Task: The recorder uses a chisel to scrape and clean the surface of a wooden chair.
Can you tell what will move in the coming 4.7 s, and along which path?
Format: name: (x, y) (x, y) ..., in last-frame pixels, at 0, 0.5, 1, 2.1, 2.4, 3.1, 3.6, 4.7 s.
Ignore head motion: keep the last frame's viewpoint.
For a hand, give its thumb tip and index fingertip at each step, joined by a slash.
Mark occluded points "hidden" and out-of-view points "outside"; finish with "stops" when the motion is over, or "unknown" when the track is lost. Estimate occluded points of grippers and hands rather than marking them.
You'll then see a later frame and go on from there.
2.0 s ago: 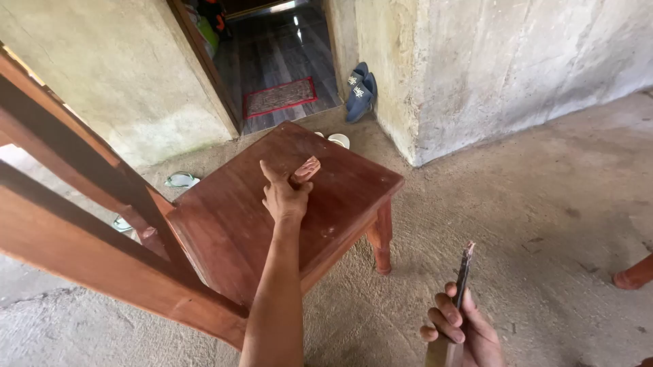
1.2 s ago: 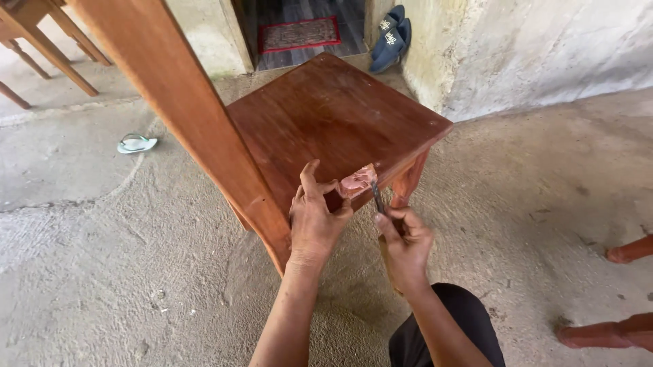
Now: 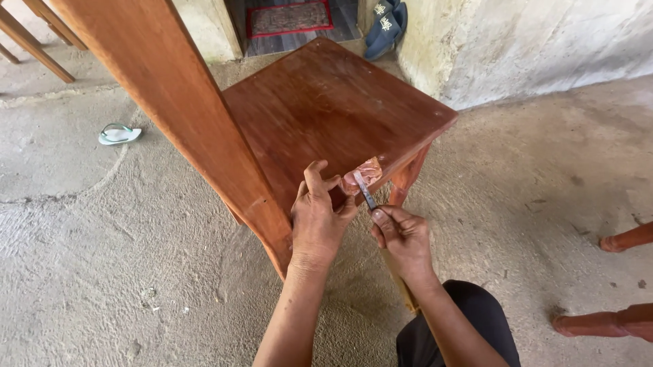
chisel with wooden handle: (386, 245) (384, 216) (416, 233) (417, 229) (418, 214) (405, 198) (409, 234) (399, 257)
left hand: (349, 197)/(320, 163) (351, 192)/(326, 161) (350, 195)/(323, 161) (352, 195)/(327, 164) (353, 198)/(323, 161) (353, 199)/(324, 156) (354, 197)/(328, 151) (351, 201)/(326, 158)
right hand: (374, 215)/(367, 213) (382, 217)/(377, 213) (403, 223)/(401, 219) (406, 229)/(413, 227) (409, 211)/(408, 209) (405, 199)/(397, 192) (396, 199)/(391, 199) (389, 219)/(383, 218)

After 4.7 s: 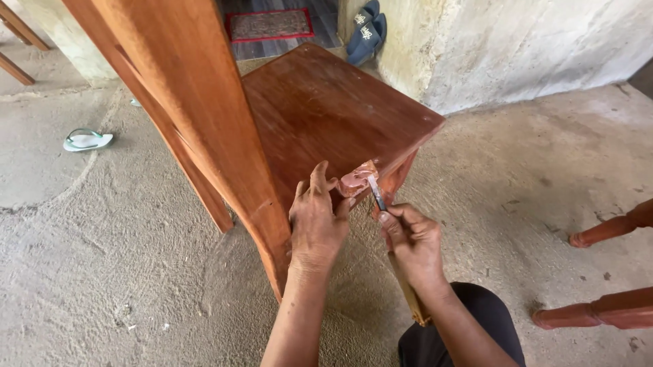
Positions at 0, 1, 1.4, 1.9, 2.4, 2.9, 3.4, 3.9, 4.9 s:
chisel with wooden handle: (394, 255) (432, 279) (452, 282) (374, 205) (383, 219) (400, 264) (403, 267) (381, 202) (441, 252)
left hand: (345, 201)/(320, 160) (340, 202)/(325, 166) (344, 196)/(330, 165) (345, 193)/(329, 165) (346, 193)/(327, 167) (348, 197)/(327, 172) (351, 192)/(328, 173) (353, 193)/(329, 169) (359, 190)/(332, 170)
right hand: (383, 218)/(377, 217) (425, 233)/(409, 234) (452, 230)/(426, 236) (375, 202)/(369, 195) (385, 220)/(382, 204) (393, 217)/(374, 221) (398, 213)/(377, 219) (381, 203)/(372, 199) (419, 207)/(401, 214)

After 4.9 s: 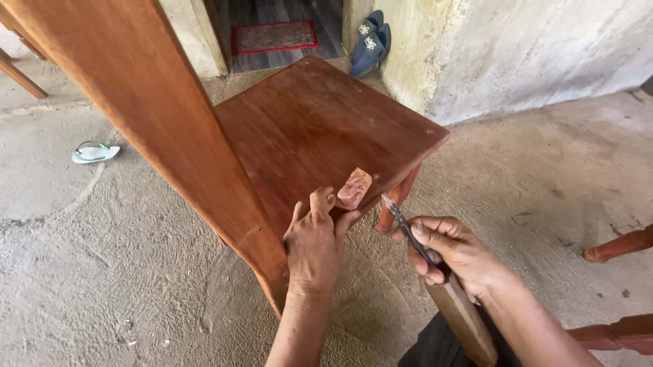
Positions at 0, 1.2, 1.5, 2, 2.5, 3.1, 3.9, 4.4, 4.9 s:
chisel with wooden handle: (442, 280) (390, 256) (380, 238) (381, 245) (409, 270) (412, 264) (481, 231) (480, 239) (480, 245)
small wood block with pink putty: (353, 190) (330, 218) (329, 212) (332, 210) (337, 219) (333, 217) (341, 221) stops
left hand: (355, 213)/(327, 193) (340, 238)/(310, 224) (342, 234)/(297, 203) (341, 238)/(293, 205) (338, 244)/(299, 209) (329, 238)/(301, 217) (328, 242)/(315, 215) (332, 239)/(321, 213) (333, 241)/(324, 213)
right hand: (418, 232)/(399, 238) (366, 237)/(364, 234) (365, 238)/(359, 227) (365, 242)/(364, 235) (393, 237)/(382, 229) (406, 233)/(391, 236) (411, 228)/(404, 229) (403, 239)/(406, 233) (399, 252)/(406, 241)

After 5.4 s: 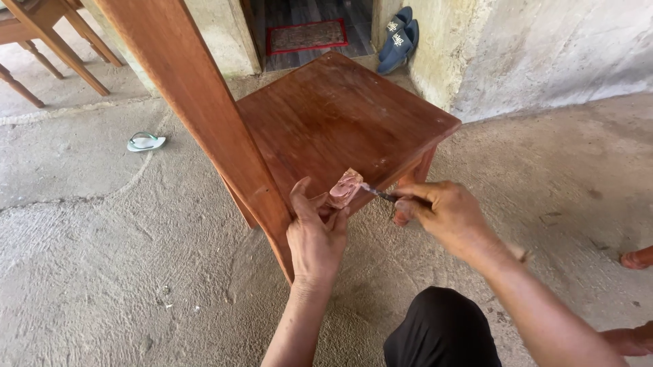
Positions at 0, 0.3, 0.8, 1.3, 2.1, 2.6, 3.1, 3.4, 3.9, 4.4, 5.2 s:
chisel with wooden handle: (441, 216) (426, 230) (443, 237) (448, 253) (487, 224) (478, 225) (484, 227) (476, 251) (351, 352) (343, 332) (338, 329)
small wood block with pink putty: (345, 189) (348, 191) (348, 190) (341, 170) (346, 193) (348, 192) (359, 178) (367, 149) (352, 152) stops
left hand: (341, 208)/(307, 179) (345, 211)/(307, 183) (338, 208)/(311, 189) (340, 198)/(317, 169) (340, 215)/(319, 199) (341, 216)/(323, 201) (354, 199)/(341, 189) (351, 178)/(331, 141) (234, 255)/(248, 248) (269, 234)/(277, 230) (267, 233)/(290, 228)
right hand: (398, 205)/(394, 201) (384, 216)/(383, 207) (394, 220)/(392, 214) (436, 233)/(433, 219) (405, 213)/(404, 209) (391, 215)/(404, 216) (416, 201)/(414, 192) (457, 201)/(453, 198) (331, 295)/(324, 301) (319, 275)/(315, 284) (309, 269)/(305, 281)

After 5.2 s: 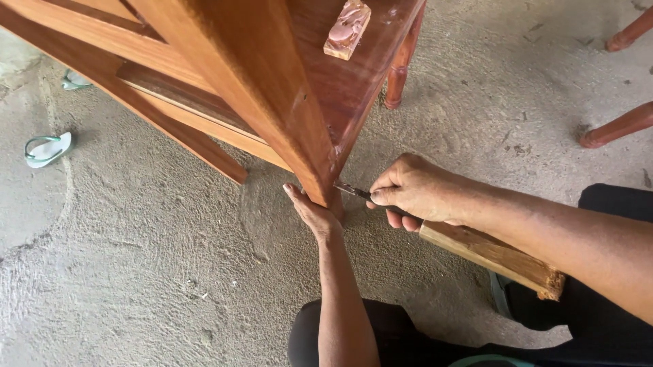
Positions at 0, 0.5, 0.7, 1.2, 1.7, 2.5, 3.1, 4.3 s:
chisel with wooden handle: (444, 234) (441, 237) (447, 234) (449, 243) (454, 241) (472, 232) (467, 227) (449, 263)
right hand: (374, 196)/(373, 210) (373, 199)/(374, 212) (375, 197)/(380, 210) (378, 204)/(379, 213) (377, 200)/(380, 211) (386, 187)/(386, 196) (382, 185)/(385, 193) (394, 201)/(387, 212)

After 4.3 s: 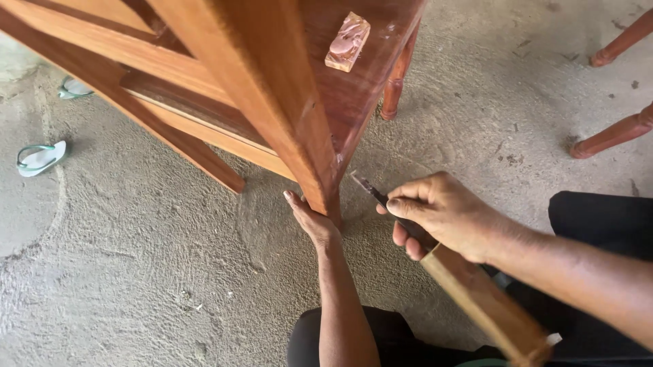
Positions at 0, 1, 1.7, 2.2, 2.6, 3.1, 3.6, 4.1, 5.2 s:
chisel with wooden handle: (444, 265) (467, 230) (473, 229) (493, 222) (460, 234) (461, 236) (465, 246) (465, 246) (489, 259)
left hand: (284, 197)/(297, 183) (287, 197)/(309, 179) (287, 198)/(309, 179) (285, 199)/(298, 184) (285, 201)/(291, 187) (282, 205)/(291, 187) (285, 203)/(294, 188) (285, 204)/(295, 192) (287, 202)/(314, 183)
right hand: (390, 206)/(383, 217) (382, 180)/(385, 192) (380, 182)/(400, 203) (397, 177)/(396, 180) (382, 189)/(380, 194) (378, 191)/(379, 194) (387, 195)/(384, 198) (386, 197)/(382, 199) (401, 191)/(396, 204)

